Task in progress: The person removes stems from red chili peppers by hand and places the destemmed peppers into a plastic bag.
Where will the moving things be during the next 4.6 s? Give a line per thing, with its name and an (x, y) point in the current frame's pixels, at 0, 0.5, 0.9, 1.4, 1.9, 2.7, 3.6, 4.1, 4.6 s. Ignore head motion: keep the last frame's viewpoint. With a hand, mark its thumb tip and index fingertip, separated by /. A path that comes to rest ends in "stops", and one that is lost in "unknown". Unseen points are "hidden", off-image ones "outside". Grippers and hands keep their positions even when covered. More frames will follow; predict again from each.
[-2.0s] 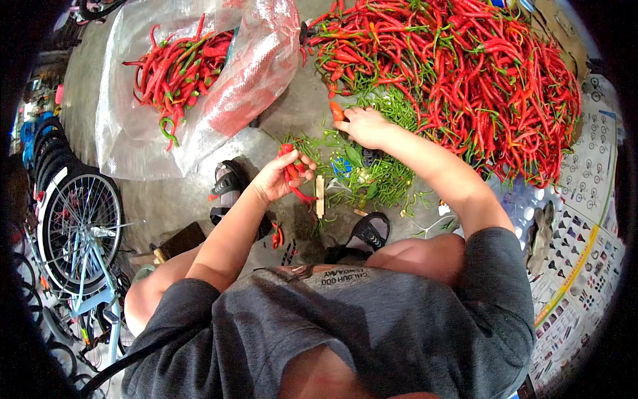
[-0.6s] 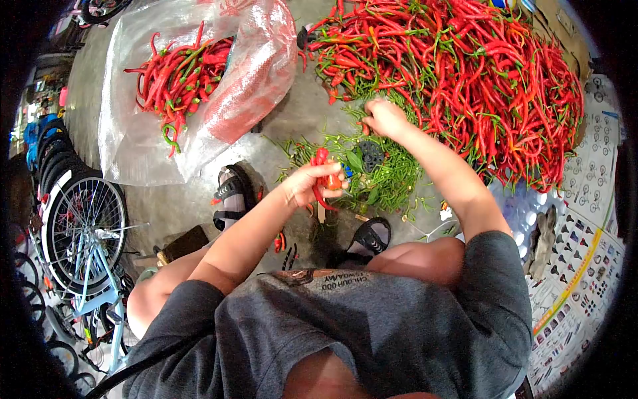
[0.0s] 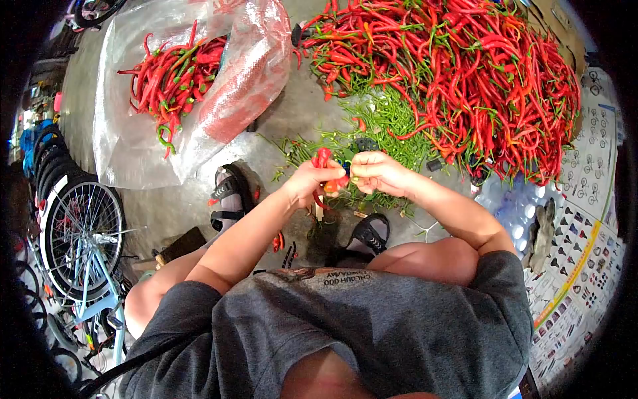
clear plastic bag with red print: (191, 90) (191, 90) (191, 90) (191, 90) (191, 90) (191, 90) (185, 70) (199, 58) (204, 25)
small bunch of short red chilies: (327, 176) (331, 205) (327, 183) (326, 185) (297, 161) (191, 74) hidden hidden hidden
left hand: (342, 172)/(339, 170) (344, 203)/(344, 203) (336, 169)/(337, 168) (328, 166)/(339, 172) (309, 164)/(316, 156) (238, 163)/(245, 128) (148, 63)/(154, 58) (187, 70)/(195, 51) (435, 5)/(439, 7)
right hand: (352, 166)/(355, 175) (362, 133)/(361, 129) (348, 167)/(350, 166) (347, 167)/(342, 169) (356, 129)/(353, 119) (371, 132)/(367, 125) (438, 115)/(432, 112) (509, 82)/(508, 73) (509, 42)/(508, 33)

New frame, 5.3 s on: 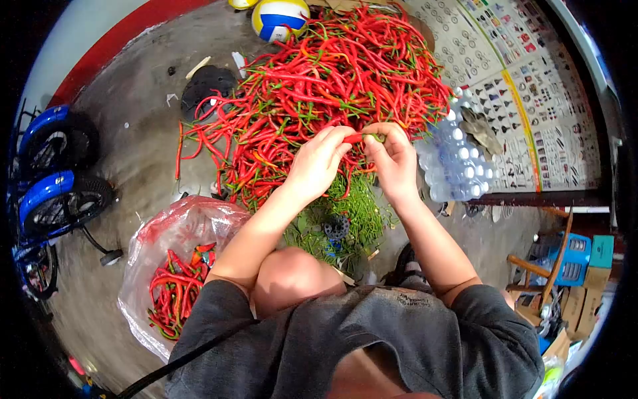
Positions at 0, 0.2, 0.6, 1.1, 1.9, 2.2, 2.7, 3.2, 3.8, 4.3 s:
bunch of long red chilies: (351, 139) (361, 163) (323, 162) (358, 161) (349, 185) (317, 155) (307, 154) (318, 165) (332, 168) (324, 159)
left hand: (346, 147)/(348, 133) (353, 165)/(357, 154) (330, 159)/(329, 155) (368, 136)/(378, 139) (344, 182)/(355, 176) (327, 158)/(326, 149) (325, 152)/(318, 153) (321, 134)/(341, 137) (344, 147)/(351, 154) (343, 147)/(343, 152)
right hand: (369, 140)/(366, 135) (378, 155)/(372, 156) (385, 115)/(378, 127) (359, 205)/(365, 208) (383, 169)/(381, 179) (382, 146)/(376, 153) (355, 117)/(360, 131) (339, 171)/(342, 188) (347, 188)/(349, 185) (351, 183)/(354, 179)

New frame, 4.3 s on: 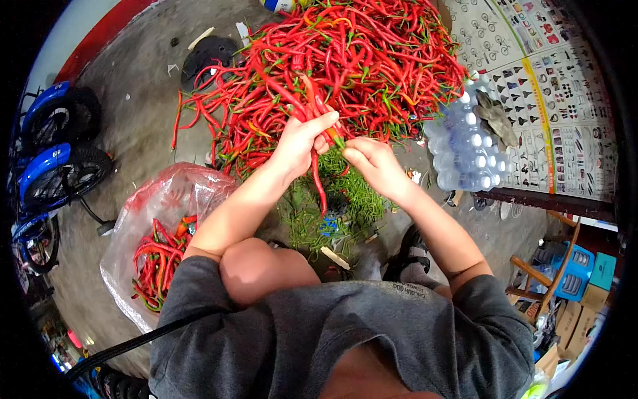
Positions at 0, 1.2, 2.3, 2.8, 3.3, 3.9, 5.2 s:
bunch of long red chilies: (315, 128) (324, 151) (305, 126) (320, 140) (337, 148) (332, 152) (308, 138)
left hand: (336, 115)/(337, 122) (337, 135)/(338, 147) (324, 118)/(323, 119) (339, 124)/(340, 120) (356, 155)/(361, 143) (339, 158)/(339, 146) (312, 116)/(311, 114)
right hand: (344, 157)/(348, 153) (338, 181)/(343, 173) (377, 173)/(386, 172) (374, 135)/(380, 138) (393, 125)/(384, 130) (367, 146)/(375, 145) (346, 167)/(358, 168)

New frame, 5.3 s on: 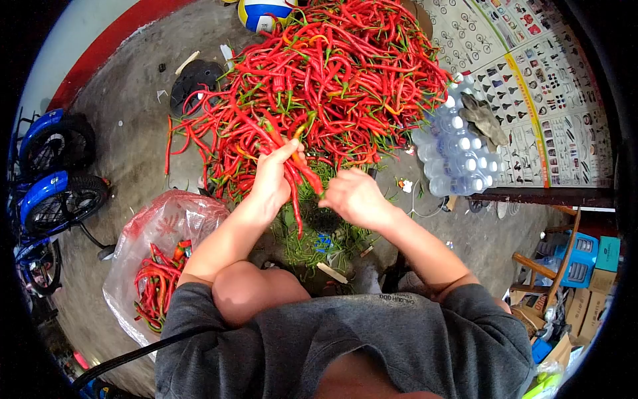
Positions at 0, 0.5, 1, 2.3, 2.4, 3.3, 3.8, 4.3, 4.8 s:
bunch of long red chilies: (291, 162) (289, 166) (304, 162) (295, 174) (297, 171) (297, 175) (302, 174) (309, 178) (309, 176)
left hand: (292, 139)/(293, 138) (302, 147)/(298, 142) (315, 144)/(325, 133) (310, 161)/(312, 157) (305, 152)/(310, 152) (307, 163)/(313, 160) (311, 158)/(323, 155) (318, 166)/(324, 166) (316, 170)/(327, 163)
right hand: (328, 198)/(336, 196) (343, 87)/(347, 108) (333, 188)/(344, 190) (350, 141)/(345, 154) (335, 176)/(341, 191) (341, 220)/(328, 207) (365, 151)/(374, 158) (346, 234)/(347, 229) (382, 102)/(385, 113)

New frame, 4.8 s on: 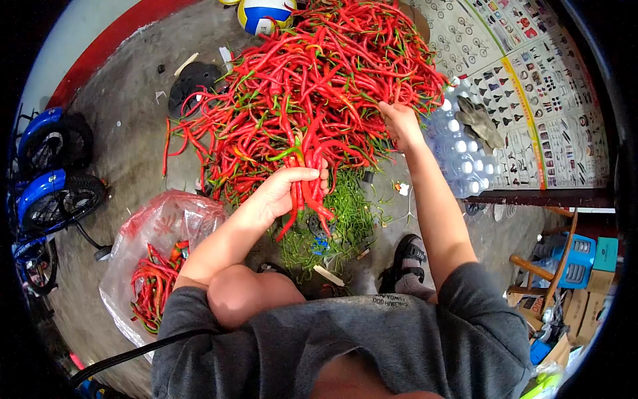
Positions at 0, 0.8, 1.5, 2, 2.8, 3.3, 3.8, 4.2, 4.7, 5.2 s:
clear plastic bag with red print: (158, 261) (158, 261) (158, 261) (158, 261) (158, 261) (158, 261) (158, 261) (158, 261) (158, 261) (172, 281)
bunch of long red chilies: (306, 178) (303, 176) (306, 174) (314, 189) (284, 169) (291, 172) (308, 183) (305, 182) (169, 287) (169, 285)
left hand: (313, 172)/(324, 165) (311, 165)/(321, 152) (313, 164)/(320, 152) (330, 181)/(337, 172) (286, 159)/(298, 147) (294, 162)/(306, 152) (319, 191)/(326, 175) (289, 200)/(295, 173) (169, 309)/(153, 286) (166, 310)/(128, 273)
right hand: (379, 105)/(382, 116) (365, 141)/(370, 136) (392, 112)/(393, 122) (339, 226)/(338, 220) (341, 118)/(347, 125) (339, 157)/(347, 172) (356, 145)/(353, 149) (360, 156)/(360, 170) (342, 160)/(339, 160) (321, 170)/(322, 170)

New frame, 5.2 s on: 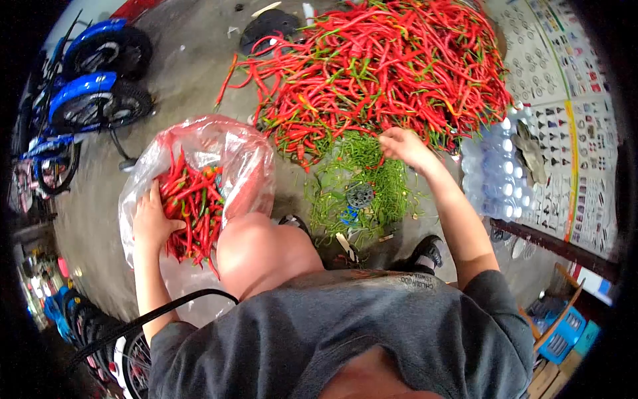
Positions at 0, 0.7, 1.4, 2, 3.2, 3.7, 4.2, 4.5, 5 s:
clear plastic bag with red print: (197, 199) (141, 260) (102, 261) (141, 203) stops
bunch of red chilies with green stems: hidden hidden hidden hidden (277, 64) (348, 111) (346, 109) (352, 109) (354, 120)
left hand: (178, 228)/(153, 182) (97, 279)/(98, 273) (52, 257)/(29, 247) (243, 21)/(233, 17) (282, 71)/(287, 57) (357, 119)/(363, 97) (354, 124)/(356, 114) (361, 120)/(358, 116) (358, 138)/(359, 131)
right hand: (379, 139)/(378, 140) (150, 158)/(141, 153) (154, 199)/(154, 161) (341, 166)/(339, 159) (371, 157)/(366, 156) (390, 84)/(389, 88) (403, 97)/(393, 103) (394, 107)/(391, 104) (405, 128)/(398, 131)

